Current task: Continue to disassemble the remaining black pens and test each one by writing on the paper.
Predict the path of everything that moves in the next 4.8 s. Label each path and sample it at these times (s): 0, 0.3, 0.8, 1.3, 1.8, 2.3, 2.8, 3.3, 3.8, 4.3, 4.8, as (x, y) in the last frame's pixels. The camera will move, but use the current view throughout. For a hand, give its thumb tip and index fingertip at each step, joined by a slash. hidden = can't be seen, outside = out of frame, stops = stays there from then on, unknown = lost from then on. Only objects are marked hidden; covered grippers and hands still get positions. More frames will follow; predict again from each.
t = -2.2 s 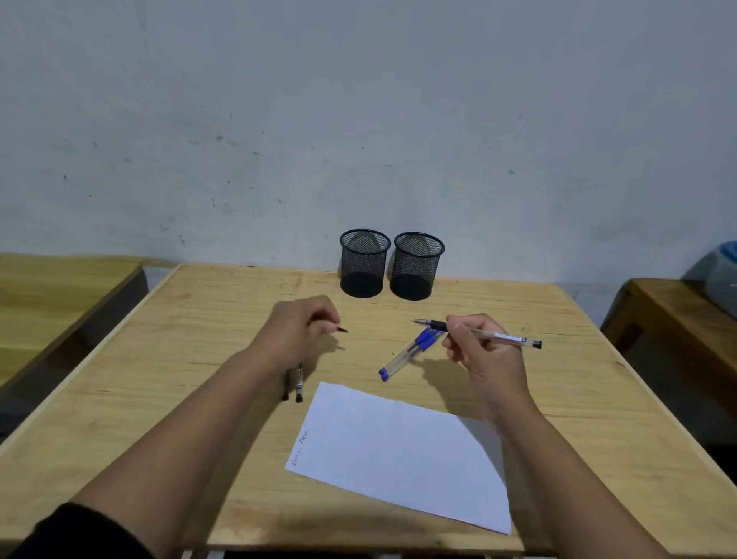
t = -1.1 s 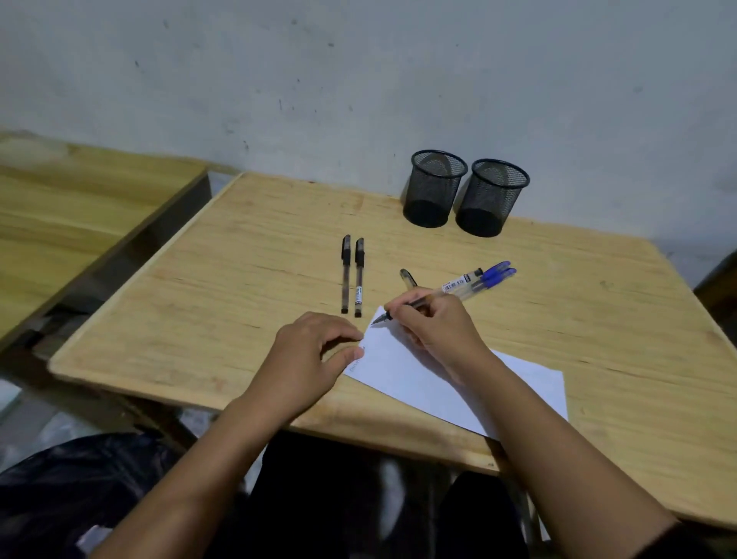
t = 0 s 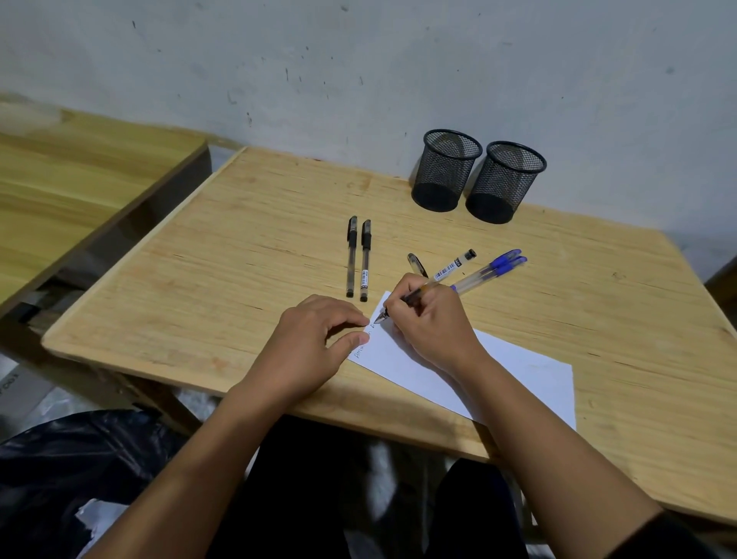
black pen with white label: (427, 286) (428, 287) (428, 287) (532, 251) (675, 241) outside outside hidden (487, 209) (385, 223) (381, 232)
black pen cap: (417, 265) (417, 265) (417, 265) (417, 265) (433, 257) (445, 244) (457, 259) (414, 189) (425, 199) (384, 222) (381, 228)
left hand: (365, 332)/(369, 320) (365, 332)/(369, 320) (366, 332)/(370, 321) (392, 277)/(403, 265) (425, 255)/(433, 252) (430, 243)/(444, 238) (446, 257)/(462, 254) (401, 173)/(420, 159) (371, 208)/(377, 195) (340, 254)/(343, 247) (338, 251)/(344, 245)
right hand: (392, 303)/(387, 315) (393, 300)/(390, 313) (394, 298)/(392, 311) (454, 260)/(449, 260) (502, 260)/(501, 262) (495, 245)/(495, 250) (489, 253)/(493, 262) (439, 264)/(441, 259) (411, 255)/(415, 239) (386, 252)/(387, 243) (389, 249)/(388, 257)

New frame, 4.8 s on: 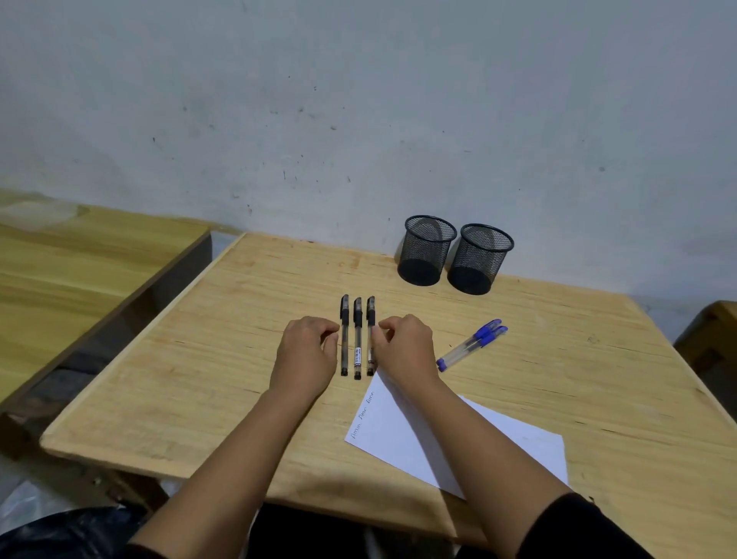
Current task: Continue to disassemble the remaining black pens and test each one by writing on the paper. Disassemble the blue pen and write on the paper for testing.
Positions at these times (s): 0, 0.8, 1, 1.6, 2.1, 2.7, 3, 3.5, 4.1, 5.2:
black pen with white label: (371, 334) (434, 339) stops
blue pen: (473, 348) (482, 341) (485, 342) (487, 343) (487, 338) (497, 328) (504, 333) (550, 340) (520, 357) (411, 344)
blue pen cap: hidden hidden hidden hidden (467, 299) (441, 322) (440, 320) (426, 307) (433, 347) (438, 350)
left hand: (331, 331)/(337, 324) (469, 341)/(462, 326) (470, 346)/(465, 337) (488, 345)/(482, 341) (468, 299)/(456, 281) (442, 320)/(450, 317) (439, 318)/(448, 315) (417, 300)/(421, 297) (414, 333)/(422, 335) (365, 403)/(371, 391)
right hand: (379, 326)/(379, 333) (494, 342)/(486, 335) (493, 347)/(481, 339) (497, 337)/(488, 332) (477, 333)/(475, 318) (477, 314)/(467, 319) (478, 318)/(473, 330) (520, 326)/(512, 331) (476, 347)/(474, 345) (386, 365)/(386, 377)

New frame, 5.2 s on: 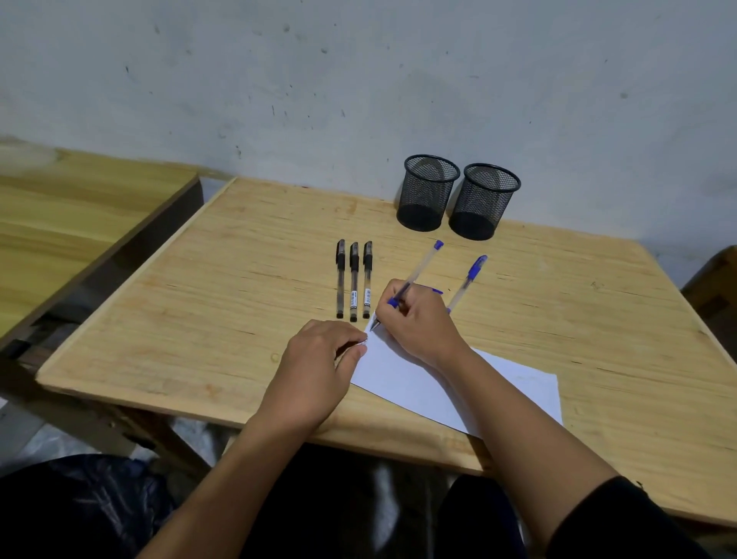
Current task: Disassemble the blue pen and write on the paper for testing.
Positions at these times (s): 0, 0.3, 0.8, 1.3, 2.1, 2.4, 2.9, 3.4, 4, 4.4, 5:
blue pen: (409, 285) (410, 285) (412, 283) (418, 278) (536, 286) (531, 276) (518, 272) (464, 275) (519, 306) (514, 301) (508, 310)
blue pen cap: (435, 290) (435, 290) hidden hidden (429, 289) (444, 274) (454, 274) (437, 240) (507, 279) (503, 277) hidden
left hand: (361, 343)/(367, 332) (362, 343)/(368, 331) (361, 343)/(366, 330) (363, 342)/(367, 332) (422, 285)/(421, 281) (428, 272)/(436, 272) (438, 269)/(451, 271) (422, 223)/(441, 216) (443, 281)/(436, 266) (439, 281)/(435, 265) (432, 275)/(436, 257)
right hand: (383, 306)/(383, 318) (382, 307)/(383, 317) (383, 303)/(383, 314) (391, 297)/(389, 308) (496, 279)/(496, 282) (488, 271)/(489, 275) (478, 266)/(482, 275) (471, 294)/(471, 284) (520, 312)/(509, 312) (512, 295)/(515, 290) (467, 286)/(470, 285)

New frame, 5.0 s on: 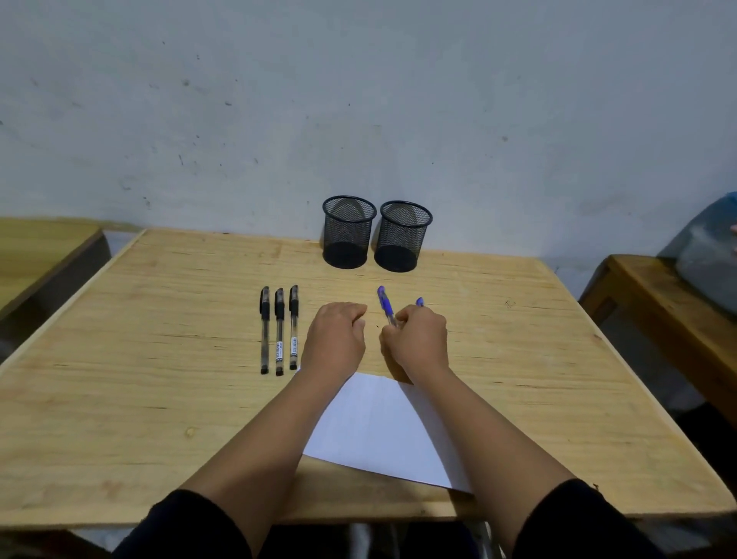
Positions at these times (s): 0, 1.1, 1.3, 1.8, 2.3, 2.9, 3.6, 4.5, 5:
blue pen: (393, 319) (436, 297) (488, 290) (443, 324) (368, 316) (334, 327) (335, 327) (371, 313) (459, 317)
blue pen cap: (382, 296) (322, 286) (259, 302) (353, 338) hidden hidden hidden hidden (355, 336)
left hand: (359, 315)/(362, 295) (301, 289)/(313, 283) (246, 302)/(259, 298) (351, 336)/(358, 329) (302, 402)/(299, 388) (303, 396)/(299, 374) (303, 395)/(299, 373) (302, 395)/(300, 376) (344, 327)/(352, 317)
right hand: (393, 321)/(397, 319) (399, 278)/(391, 287) (453, 267)/(442, 274) (408, 306)/(398, 308) (334, 330)/(330, 337) (310, 348)/(308, 357) (312, 348)/(308, 357) (340, 320)/(337, 326) (425, 305)/(411, 305)

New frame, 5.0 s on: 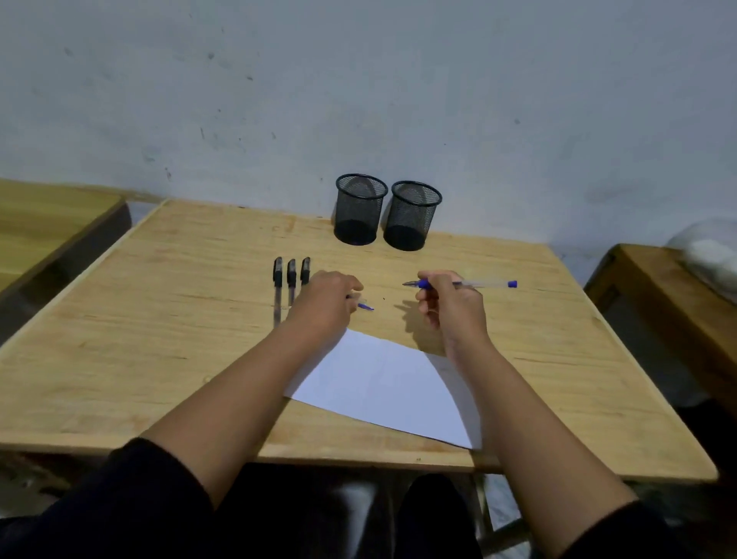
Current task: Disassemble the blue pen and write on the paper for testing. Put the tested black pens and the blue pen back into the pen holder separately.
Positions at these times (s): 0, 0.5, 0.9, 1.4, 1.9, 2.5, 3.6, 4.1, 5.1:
black pen with white label: (305, 274) (305, 274) (305, 274) (305, 274) (305, 274) (305, 274) (333, 266) (333, 261) (344, 268)
pair of black pens: (284, 292) (284, 292) (284, 292) (284, 292) (284, 292) (284, 292) (327, 270) (326, 264) (338, 268)
blue pen: (435, 311) (435, 311) (435, 311) (435, 311) (435, 311) (435, 311) (424, 284) (419, 281) (417, 285)
blue pen: (462, 284) (450, 283) (445, 279) (423, 271) (426, 298) (429, 309) (416, 289) (411, 287) (408, 290)
blue pen cap: (362, 305) (378, 292) (396, 286) (384, 266) (417, 264) (423, 286) hidden hidden hidden
left hand: (351, 296)/(359, 288) (372, 287)/(376, 285) (389, 284)/(396, 283) (372, 261)/(382, 259) (400, 263)/(399, 254) (399, 301)/(391, 286) (332, 274)/(334, 252) (327, 270)/(337, 244) (347, 276)/(339, 247)
right hand: (430, 275)/(417, 275) (419, 280)/(420, 283) (416, 277)/(417, 281) (426, 271)/(422, 265) (432, 312)/(425, 311) (436, 315)/(436, 320) (415, 285)/(434, 273) (414, 291)/(419, 284) (415, 295)/(416, 287)

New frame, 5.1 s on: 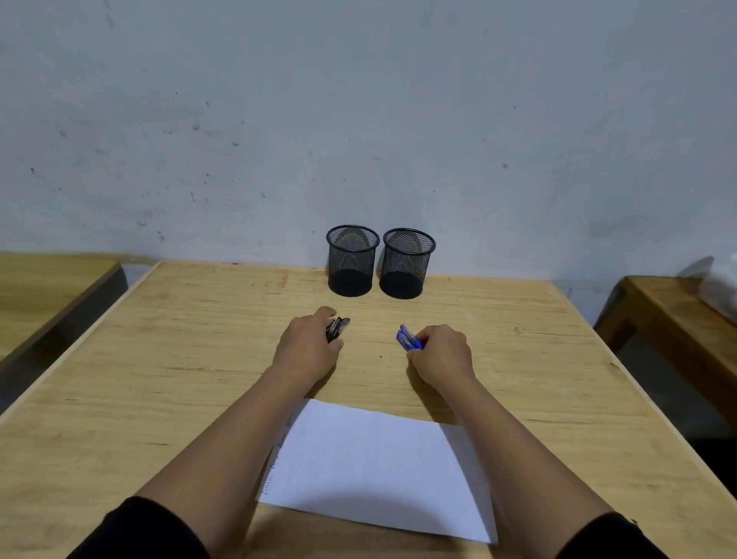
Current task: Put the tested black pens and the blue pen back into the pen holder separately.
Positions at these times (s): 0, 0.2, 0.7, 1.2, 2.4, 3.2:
black pen with white label: (336, 330) (340, 325) (334, 324) (328, 316) (343, 189) (337, 210)
pair of black pens: (330, 330) (335, 324) (329, 324) (322, 317) (337, 160) (332, 181)
blue pen: (415, 342) (415, 342) (414, 341) (415, 338) (410, 200) (400, 228)
blue pen: (408, 345) (408, 344) (407, 343) (408, 341) (403, 205) (392, 236)
left hand: (341, 335)/(332, 304) (337, 326)/(335, 301) (334, 323)/(338, 324) (332, 282)/(339, 270) (337, 172)/(328, 155) (335, 205)/(330, 189)
right hand: (414, 350)/(416, 340) (414, 348)/(416, 339) (415, 349)/(415, 340) (413, 343)/(412, 332) (399, 191)/(401, 174) (389, 221)/(388, 209)

